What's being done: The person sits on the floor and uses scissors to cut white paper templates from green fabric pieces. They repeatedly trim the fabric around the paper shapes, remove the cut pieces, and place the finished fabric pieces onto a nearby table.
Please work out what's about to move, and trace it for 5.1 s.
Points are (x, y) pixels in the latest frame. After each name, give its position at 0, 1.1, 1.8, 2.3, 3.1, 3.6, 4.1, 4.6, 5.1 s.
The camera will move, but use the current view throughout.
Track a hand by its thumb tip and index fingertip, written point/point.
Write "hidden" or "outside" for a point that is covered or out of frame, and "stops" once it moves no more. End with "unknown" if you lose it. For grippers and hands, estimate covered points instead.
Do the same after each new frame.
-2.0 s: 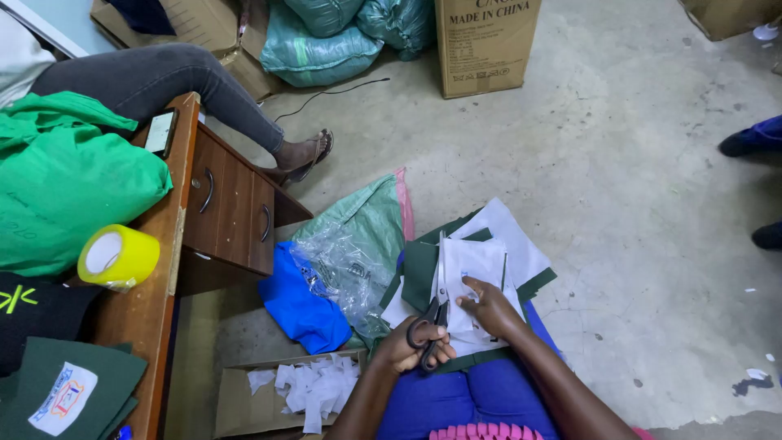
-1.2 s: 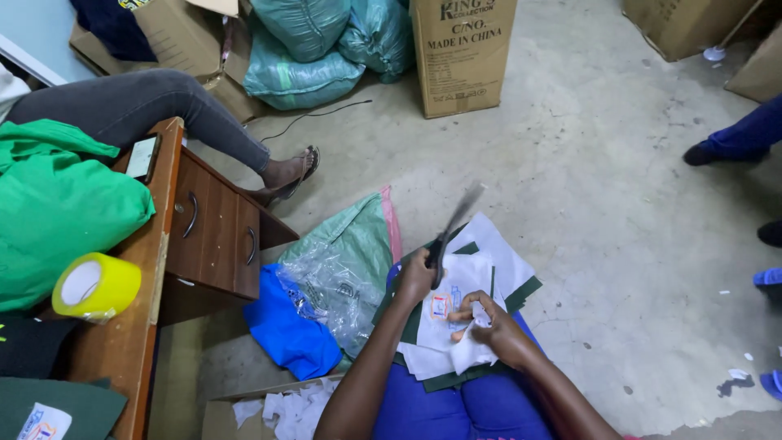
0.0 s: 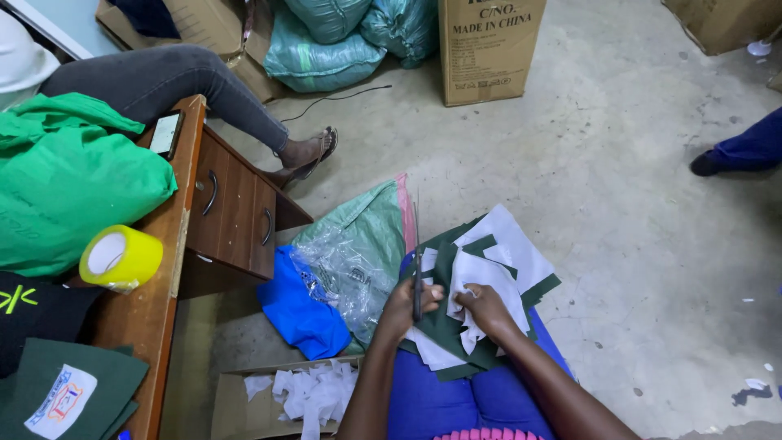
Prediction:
black-handled scissors: (418, 263) (436, 340) (439, 327) (413, 313) (429, 227) (462, 286) (422, 340) (417, 363) (439, 335)
bunch of white paper trimmings: (472, 334) (473, 338) (477, 342) (479, 345) (511, 345) (469, 339) (476, 333) stops
left hand: (441, 289)/(430, 290) (437, 377)/(436, 395) (441, 355)/(448, 371) (423, 339)/(424, 352) (434, 254)/(432, 245) (453, 312)/(442, 306) (421, 377)/(416, 383) (406, 406)/(408, 413) (433, 371)/(433, 383)
right hand: (450, 294)/(454, 296) (454, 297)/(455, 305) (452, 306)/(464, 315) (466, 315)/(451, 304) (504, 334)/(509, 316) (452, 297)/(451, 305) (470, 294)/(474, 305) stops

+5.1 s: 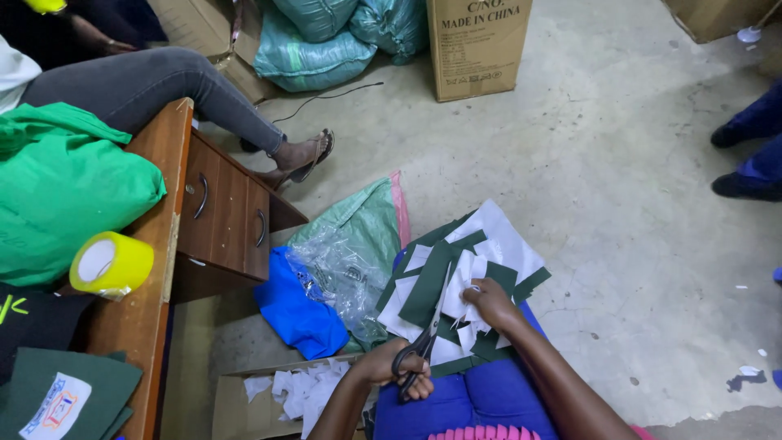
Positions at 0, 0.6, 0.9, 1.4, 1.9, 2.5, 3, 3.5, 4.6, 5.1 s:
black-handled scissors: (431, 330) (421, 334) (417, 331) (392, 332) (461, 252) (398, 278) (410, 355) (410, 340) (408, 322) (387, 286)
green fabric piece with embroidered logo: (455, 291) (454, 291) (452, 290) (451, 298) (461, 293) (455, 261) (437, 277) (436, 280) stops
bunch of white paper trimmings: (470, 328) (472, 327) (471, 327) (470, 316) (472, 319) (461, 308) (447, 316) (446, 318) stops
left hand: (427, 365)/(427, 378) (421, 367)/(417, 385) (418, 361)/(410, 377) (394, 366)/(391, 374) (450, 273)/(440, 262) (432, 300)/(424, 298) (408, 396)/(412, 409) (413, 375)/(415, 388) (413, 353)/(411, 367) (401, 305)/(399, 317)
right hand: (461, 293)/(467, 303) (459, 292)/(471, 300) (460, 291)/(473, 298) (466, 295)/(461, 294) (456, 273)/(455, 281) (448, 278)/(448, 273) (435, 280)/(437, 295) (432, 286)/(445, 295) (433, 287)/(447, 296) (434, 293)/(432, 294)

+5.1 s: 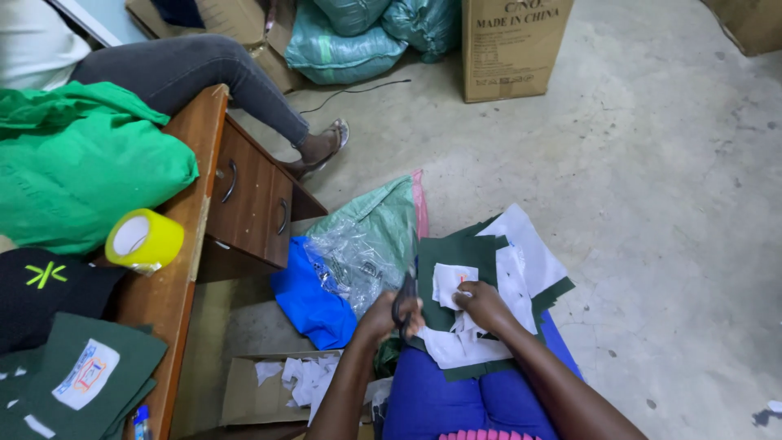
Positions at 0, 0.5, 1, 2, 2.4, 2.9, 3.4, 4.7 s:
black-handled scissors: (409, 284) (374, 252) outside (356, 311) (303, 365) (333, 377) (296, 361) (430, 270)
green fabric piece with embroidered logo: (456, 285) (417, 276) (88, 373) (74, 380) stops
green fabric piece with logo and white backing: hidden (471, 319) (471, 319) (471, 319) (471, 319) (471, 319) (447, 321) (464, 313)
bunch of white paper trimmings: (468, 325) (490, 298) (491, 304) (382, 326) (328, 386) stops
left hand: (422, 303)/(420, 315) (386, 280)/(377, 276) (45, 420)/(35, 432) (385, 327)/(373, 320) (309, 386)/(303, 386) (307, 377)/(303, 391) (316, 357)/(313, 360) (405, 294)/(407, 283)
right hand: (455, 295)/(453, 296) (492, 292)/(486, 294) (480, 283)/(478, 293) (386, 355)/(379, 310) (431, 316)/(424, 289) (416, 316)/(411, 290) (458, 295)/(454, 276) (456, 310)/(457, 322)

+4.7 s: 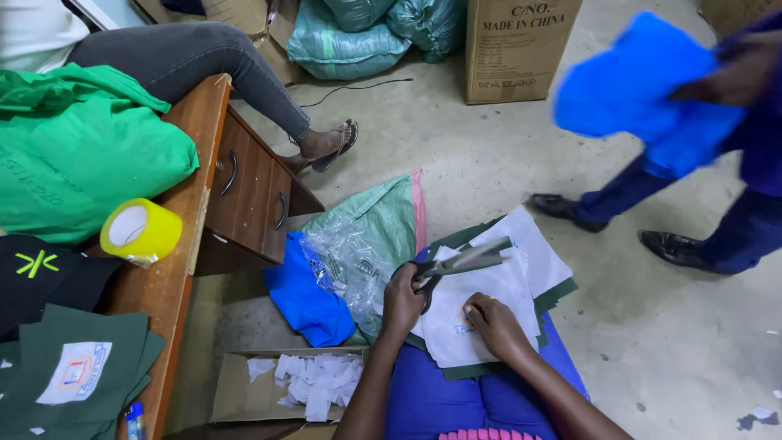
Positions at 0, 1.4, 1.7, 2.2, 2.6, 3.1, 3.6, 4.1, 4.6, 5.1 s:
black-handled scissors: (442, 268) (447, 282) (428, 347) (431, 364) (441, 334) (446, 298) (402, 256) (443, 223) (469, 227) (419, 231)
green fabric piece with logo and white backing: (477, 312) (472, 304) (466, 300) (463, 296) (460, 292) (459, 292) (460, 293) (455, 294) (459, 292) (454, 297)
left hand: (416, 291)/(418, 280) (452, 318)/(441, 309) (440, 366)/(431, 386) (422, 409)/(426, 419) (446, 373)/(447, 382) (453, 325)/(458, 339) (424, 279)/(427, 285) (449, 253)/(438, 244) (453, 251)/(448, 237) (431, 259)/(422, 254)
right hand: (468, 308)/(469, 320) (453, 280)/(469, 288) (472, 274)/(488, 290) (470, 269)/(477, 284) (466, 273)/(469, 279) (460, 284)/(463, 286) (468, 296)/(459, 289) (474, 298)/(464, 300) (441, 321)/(456, 320) (471, 306)/(477, 307)

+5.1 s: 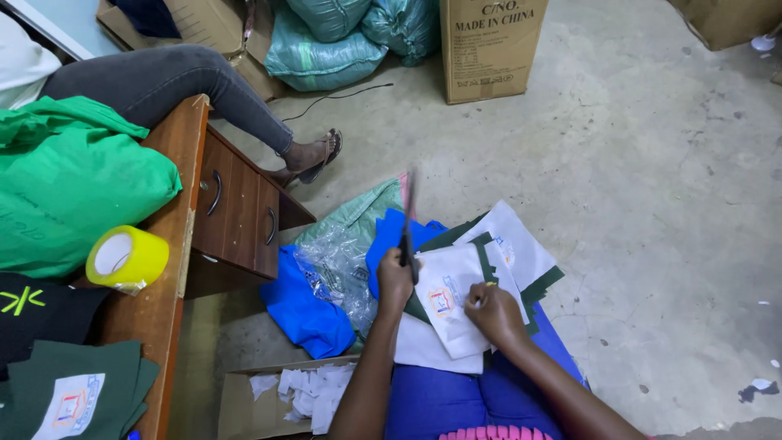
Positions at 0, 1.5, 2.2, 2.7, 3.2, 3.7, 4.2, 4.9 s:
black-handled scissors: (407, 235) (418, 268) (397, 379) (411, 347) (417, 331) (421, 312) (392, 256) (411, 241)
white paper strips: hidden (463, 345) (462, 342) (465, 346) (464, 347) (463, 355) (473, 375) (506, 359)
left hand: (421, 261)/(411, 257) (439, 304)/(432, 290) (386, 420)/(386, 432) (408, 382)/(406, 396) (411, 365)/(411, 375) (422, 342)/(416, 354) (406, 287)/(406, 285) (423, 256)/(422, 252)
right hand: (464, 304)/(470, 305) (437, 296)/(435, 314) (440, 298)/(456, 315) (440, 299)/(457, 317) (440, 302)/(458, 317) (438, 310)/(457, 325) (456, 338)/(434, 318) (486, 334)/(489, 316)

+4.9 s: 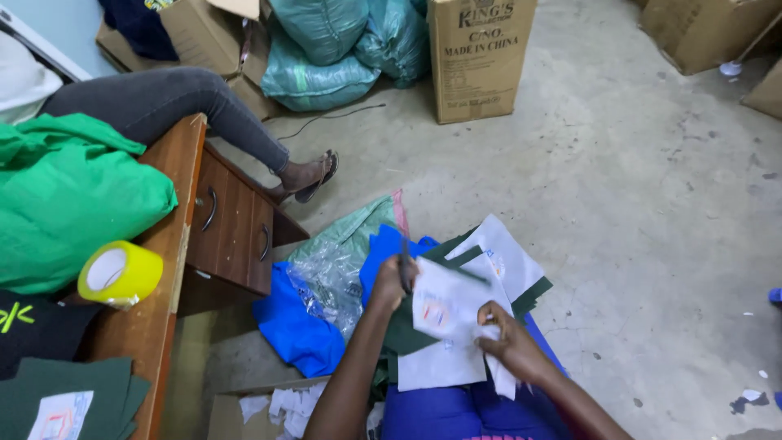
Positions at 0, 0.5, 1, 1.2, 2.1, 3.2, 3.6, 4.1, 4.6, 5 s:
black-handled scissors: (404, 254) (417, 295) (432, 296) (414, 315) (430, 373) (432, 321) (399, 297) (431, 248) (429, 247) (423, 279)
white paper strips: (500, 367) (490, 350) (472, 359) (473, 348) (469, 353) (470, 364) (481, 378) (496, 373) (468, 374) (467, 348)
left hand: (417, 268)/(416, 265) (434, 320)/(427, 318) (444, 331)/(435, 320) (433, 331)/(422, 330) (433, 408)/(441, 419) (436, 338)/(448, 351) (416, 319)/(421, 326) (425, 278)/(420, 266) (427, 273)/(423, 265) (415, 296)/(416, 296)
right hand: (480, 342)/(481, 324) (472, 308)/(469, 317) (435, 316)/(447, 334) (444, 319)/(450, 319) (444, 310)/(460, 321) (449, 323)/(465, 328) (458, 342)/(461, 348) (478, 329)/(483, 354) (448, 335)/(445, 337) (440, 298)/(445, 316)

